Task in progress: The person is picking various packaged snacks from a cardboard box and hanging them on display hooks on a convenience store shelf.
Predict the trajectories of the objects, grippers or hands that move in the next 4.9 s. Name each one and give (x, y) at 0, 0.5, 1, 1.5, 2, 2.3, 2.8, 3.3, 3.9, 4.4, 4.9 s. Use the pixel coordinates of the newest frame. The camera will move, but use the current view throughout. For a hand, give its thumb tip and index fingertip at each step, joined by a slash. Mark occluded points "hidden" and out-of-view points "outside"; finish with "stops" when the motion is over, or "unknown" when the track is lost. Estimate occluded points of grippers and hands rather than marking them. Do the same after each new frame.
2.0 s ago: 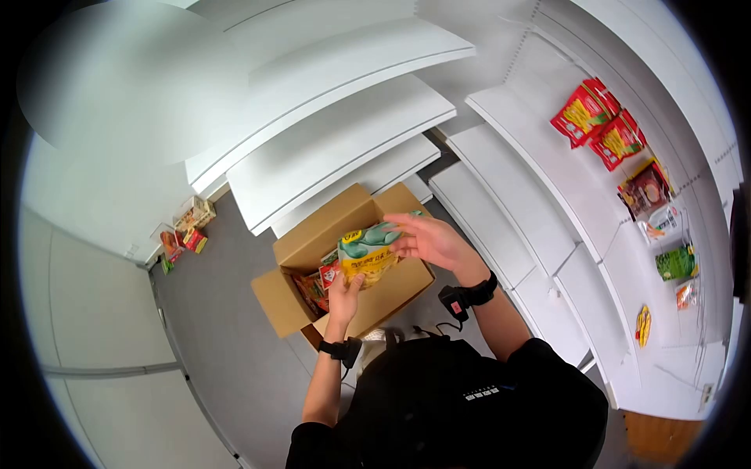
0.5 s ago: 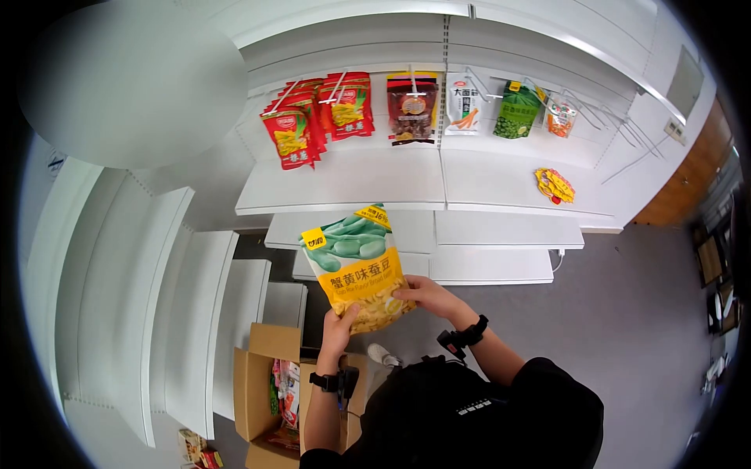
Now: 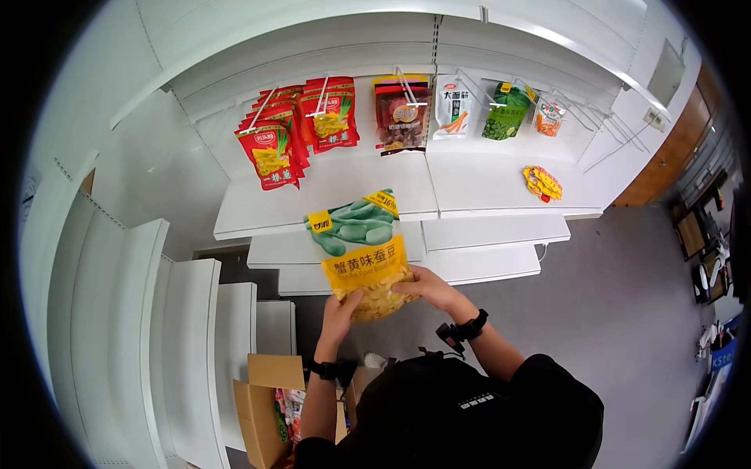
yellow broad bean snack bag: (363, 256) (340, 235) (341, 222) (394, 214) (492, 193) (526, 180) (549, 161) (550, 148) (541, 144) (524, 125) (513, 120)
left hand: (358, 292)/(360, 286) (337, 269)/(341, 266) (338, 255)/(344, 252) (384, 246)/(387, 243) (478, 223)/(478, 222) (514, 209)/(510, 209) (530, 185)/(529, 185) (528, 170)/(529, 171) (521, 166)/(521, 167) (504, 153)/(497, 146) (492, 161)/(481, 153)
right hand: (395, 288)/(386, 276) (368, 265)/(365, 256) (366, 254)/(365, 245) (416, 247)/(413, 239) (510, 224)/(501, 216) (542, 210)/(533, 203) (562, 190)/(554, 184) (561, 178)/(555, 171) (553, 172)/(547, 167) (534, 149)/(531, 143) (523, 138)/(518, 133)

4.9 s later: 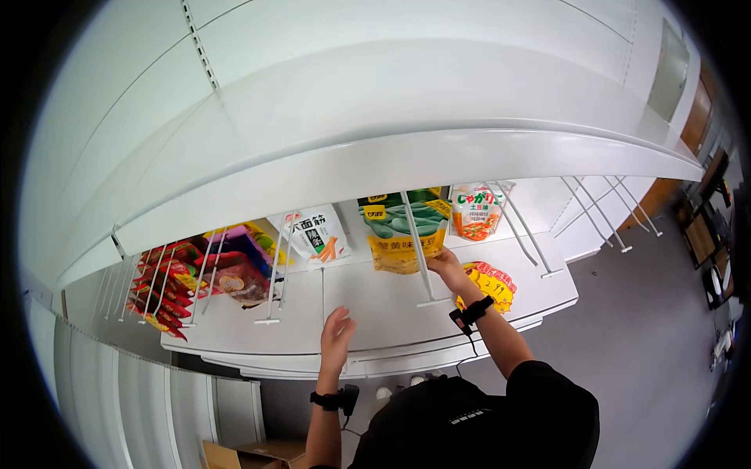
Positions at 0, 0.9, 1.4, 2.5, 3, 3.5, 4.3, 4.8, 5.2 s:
left hand: (353, 325)/(343, 308) (333, 384)/(331, 373) outside outside outside outside outside outside outside
right hand: (425, 261)/(422, 248) (438, 295)/(432, 288) (412, 352)/(400, 349) outside outside outside outside outside outside

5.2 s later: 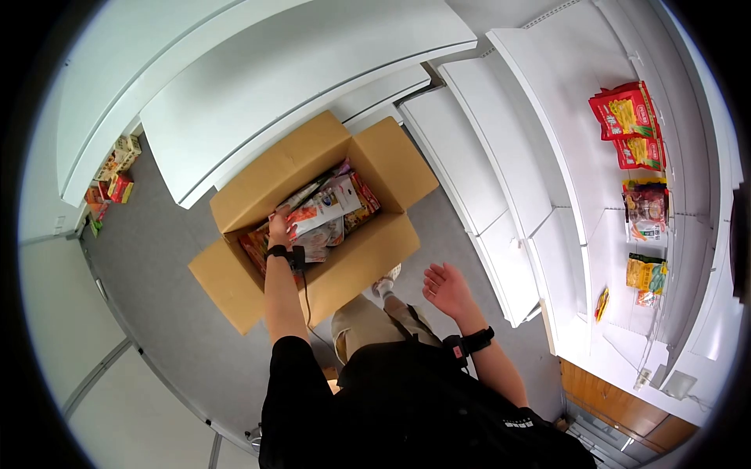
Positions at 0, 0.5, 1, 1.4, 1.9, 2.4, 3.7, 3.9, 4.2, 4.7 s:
green garlic pea snack bag: (303, 195) (303, 202) (301, 247) (359, 248) (434, 241) (435, 239) (548, 284) (558, 306) (572, 340) (576, 357)
left hand: (285, 207)/(286, 205) (289, 214)/(290, 213) (260, 258)/(264, 260) (272, 288)/(283, 294) (321, 307)/(337, 316) (332, 298)/(347, 299) (492, 288)/(490, 289) (513, 308)/(510, 307) (538, 334)/(532, 334) (561, 374)/(562, 363)
right hand: (446, 265)/(433, 268) (459, 274)/(448, 275) (431, 273)/(421, 277) (423, 263)/(411, 265) (436, 273)/(415, 245) (439, 275)/(432, 258) (555, 324)/(552, 312) (562, 343)/(560, 334) (566, 365)/(566, 357) (570, 381)/(569, 372)

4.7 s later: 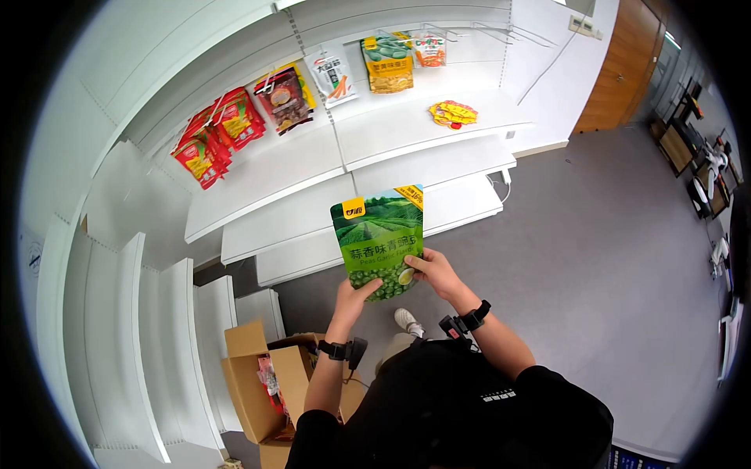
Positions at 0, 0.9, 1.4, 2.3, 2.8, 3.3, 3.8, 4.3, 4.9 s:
green garlic pea snack bag: (380, 243) (425, 156) (421, 130) (418, 76) (412, 74) (412, 75) (407, 72) (397, 70) (393, 66)
left hand: (379, 281)/(376, 272) (416, 192)/(416, 191) (418, 163)/(416, 159) (413, 101)/(413, 105) (409, 98)/(408, 103) (408, 98)/(406, 102) (407, 113)/(392, 115) (397, 127)/(385, 131) (392, 135)/(381, 141)
right hand: (408, 258)/(401, 254) (446, 178)/(443, 175) (440, 152)/(439, 150) (441, 91)/(437, 90) (436, 85)/(431, 86) (434, 84)/(430, 85) (425, 85)/(421, 85) (411, 81)/(408, 80) (406, 77)/(403, 77)

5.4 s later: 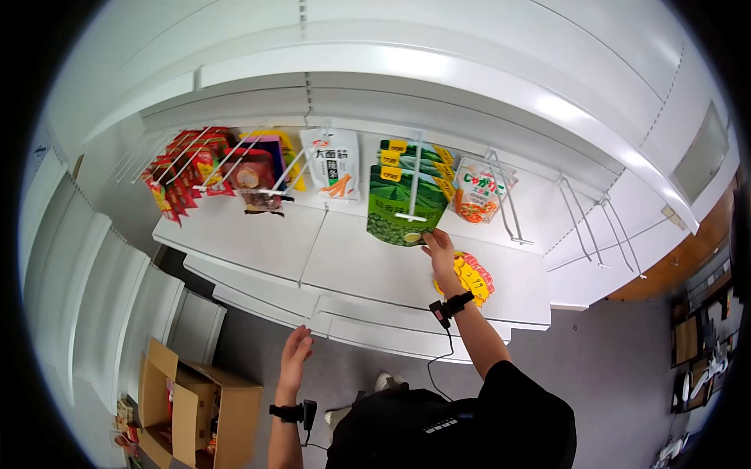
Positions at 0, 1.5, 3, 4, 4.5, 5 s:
left hand: (306, 340)/(304, 328) (201, 463)/(204, 456) (159, 438)/(166, 437) (154, 453)/(160, 453) (159, 429)/(164, 429) (172, 422)/(175, 424)
right hand: (427, 235)/(429, 229) (232, 348)/(236, 344) (167, 357)/(170, 362) (163, 392)/(172, 404) (163, 395)/(176, 405) (174, 399)/(184, 403)

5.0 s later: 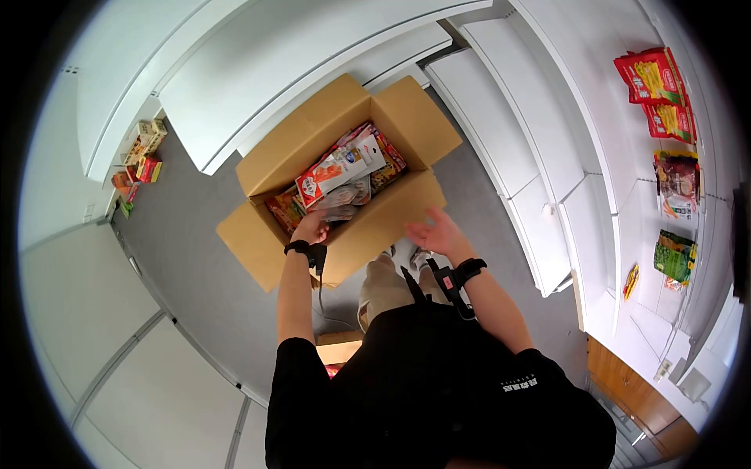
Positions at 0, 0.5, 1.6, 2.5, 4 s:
white Calbee potato stick pouch: (343, 197) (351, 193) (446, 205) (583, 237) (636, 222)
left hand: (326, 210)/(325, 213) (333, 195)/(333, 199) (456, 219)/(457, 205) (585, 272)/(581, 253) (639, 242)/(636, 230)
right hand: (432, 206)/(424, 210) (443, 208)/(430, 210) (480, 222)/(485, 200) (615, 258)/(607, 247) (643, 255)/(636, 242)

